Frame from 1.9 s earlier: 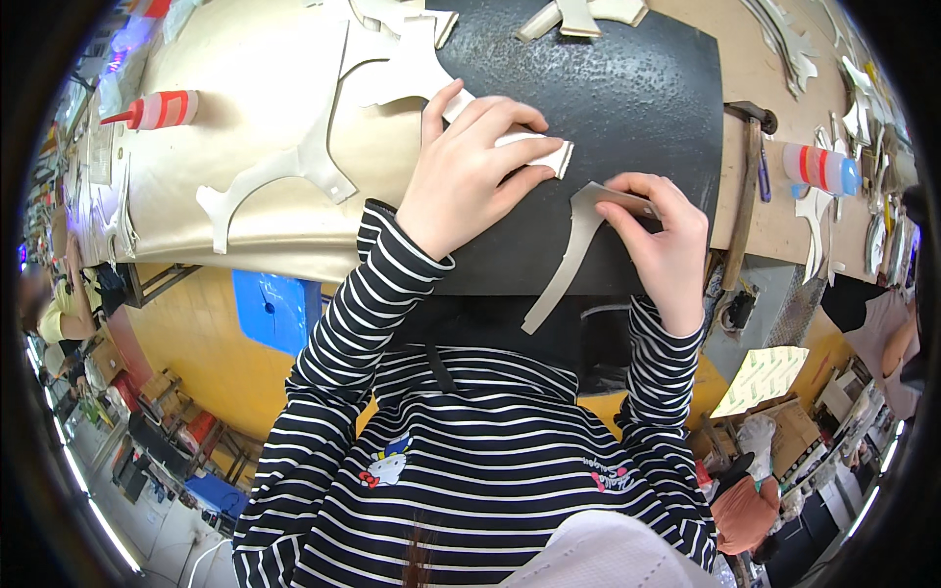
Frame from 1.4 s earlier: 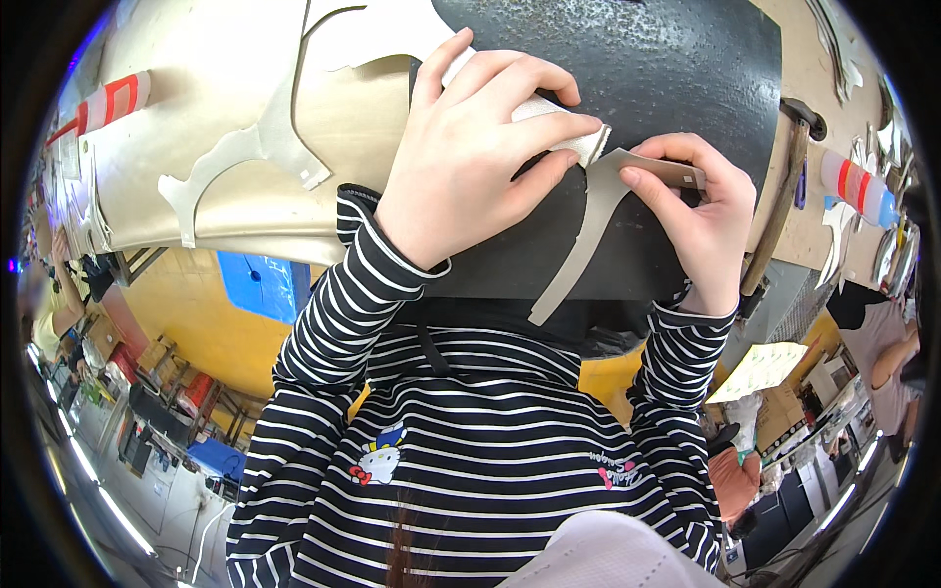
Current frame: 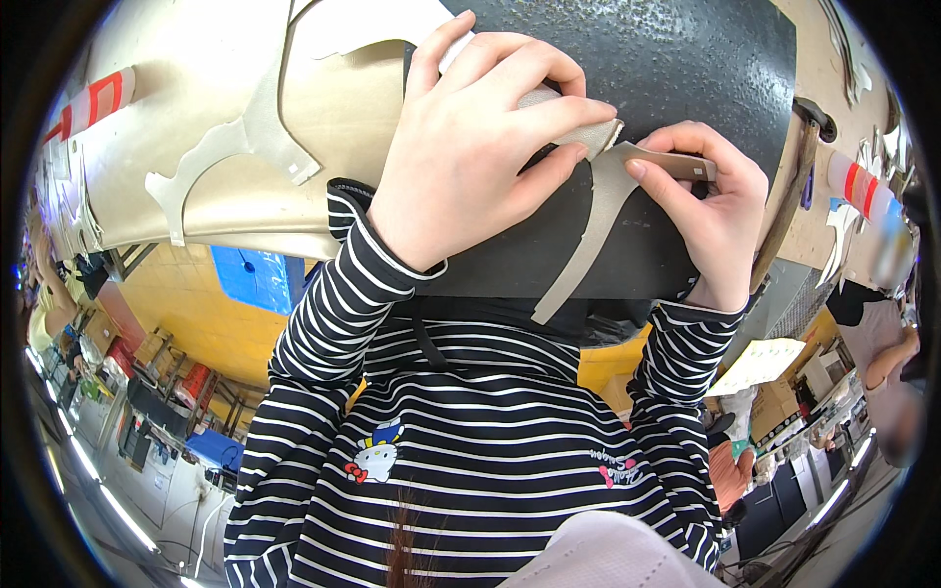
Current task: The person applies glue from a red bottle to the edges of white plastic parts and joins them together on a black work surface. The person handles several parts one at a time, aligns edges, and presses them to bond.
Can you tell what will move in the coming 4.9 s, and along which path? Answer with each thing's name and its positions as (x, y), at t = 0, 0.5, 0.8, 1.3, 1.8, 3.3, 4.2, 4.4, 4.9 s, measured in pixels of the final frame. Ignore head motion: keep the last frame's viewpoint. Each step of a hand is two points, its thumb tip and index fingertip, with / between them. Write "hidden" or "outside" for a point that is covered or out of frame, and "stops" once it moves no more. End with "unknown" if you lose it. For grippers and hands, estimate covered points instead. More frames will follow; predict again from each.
curved cream strip with a wide angled end: (609, 193) (671, 190) stops
branched cream piece with a squared end: (456, 50) (495, 90) (556, 107) (485, 45) (485, 45) (504, 296) (513, 306) (510, 306) (505, 305)
glue bottle with red nozzle: (91, 103) (91, 103) (91, 103) (119, 75) (436, 308) (789, 468) (762, 495) (777, 488) (825, 421)
left hand: (569, 140)/(605, 116) (562, 149)/(590, 109) (564, 148)/(599, 92) (118, 62)/(100, 93) (312, 259)/(411, 161) (557, 294)/(558, 285) (552, 300)/(554, 303) (554, 305)/(556, 308) (548, 305)/(548, 306)
right hand: (638, 169)/(648, 150) (810, 175)/(832, 151) (846, 180)/(856, 142) (759, 393)/(786, 356) (685, 503)/(647, 581) (781, 569)/(859, 417) (754, 581)/(856, 427) (765, 572)/(866, 422) (848, 500)/(888, 343)

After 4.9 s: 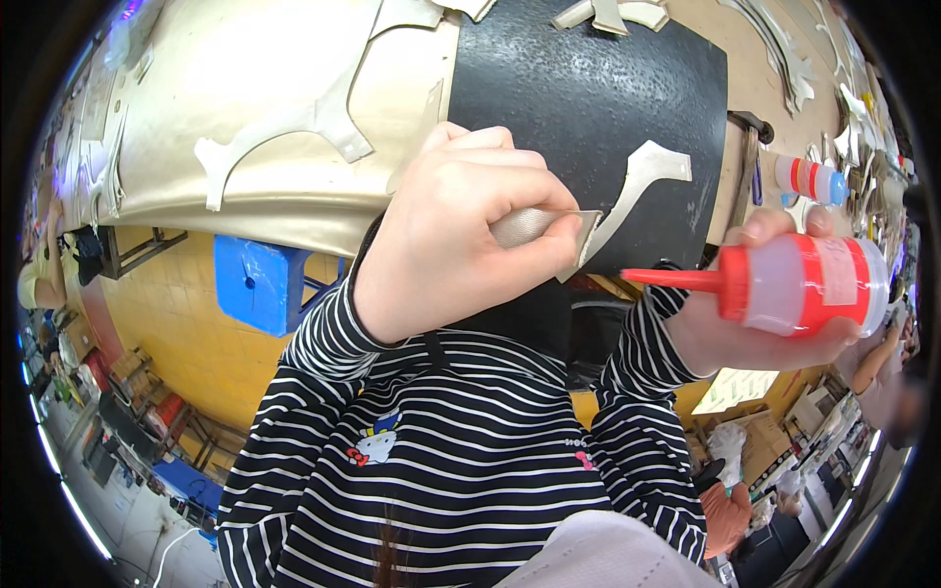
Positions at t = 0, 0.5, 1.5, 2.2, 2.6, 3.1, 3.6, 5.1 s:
branched cream piece with a squared end: (519, 226) (528, 233) (509, 196) (521, 226) (522, 227) (523, 228) (520, 223) (543, 240)
glue bottle with red nozzle: (794, 285) (766, 281) (797, 260) (763, 235) (754, 240) (752, 244) (748, 240) (758, 123)
left hand: (550, 224)/(551, 220) (557, 230)/(559, 229) (548, 201)/(541, 201) (564, 228)/(559, 226) (564, 228)/(560, 227) (566, 228)/(561, 227) (564, 222)/(555, 222) (595, 261)/(583, 248)
right hand: (858, 360)/(821, 213) (818, 364)/(767, 199) (851, 299)/(796, 194) (818, 281)/(775, 158) (796, 280)/(766, 155) (796, 286)/(768, 159) (809, 281)/(758, 154) (631, 279)/(648, 270)

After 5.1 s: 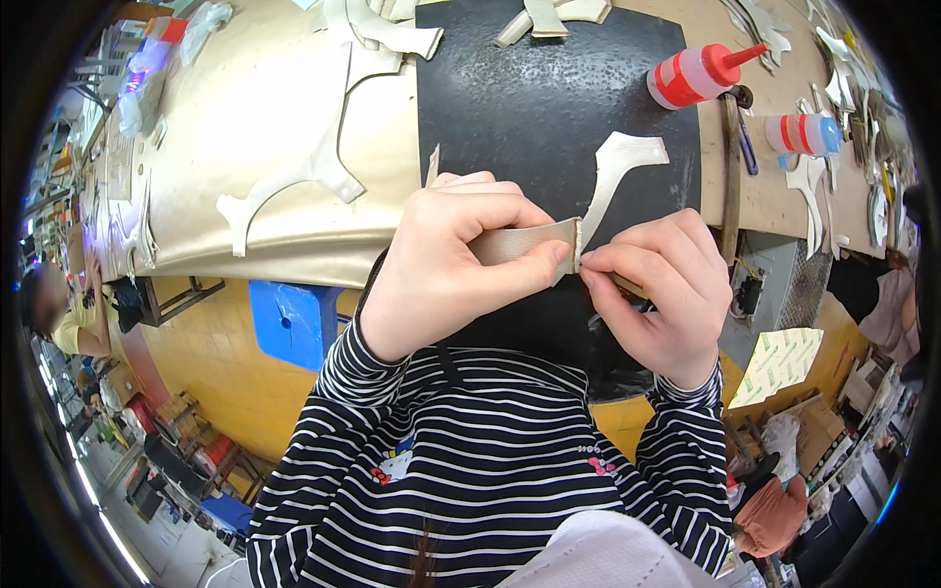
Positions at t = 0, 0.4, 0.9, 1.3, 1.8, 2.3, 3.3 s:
right hand: (598, 268)/(604, 254) (598, 274)/(601, 262) (602, 266)/(605, 255) (612, 279)/(617, 279) (604, 274)/(605, 265) stops

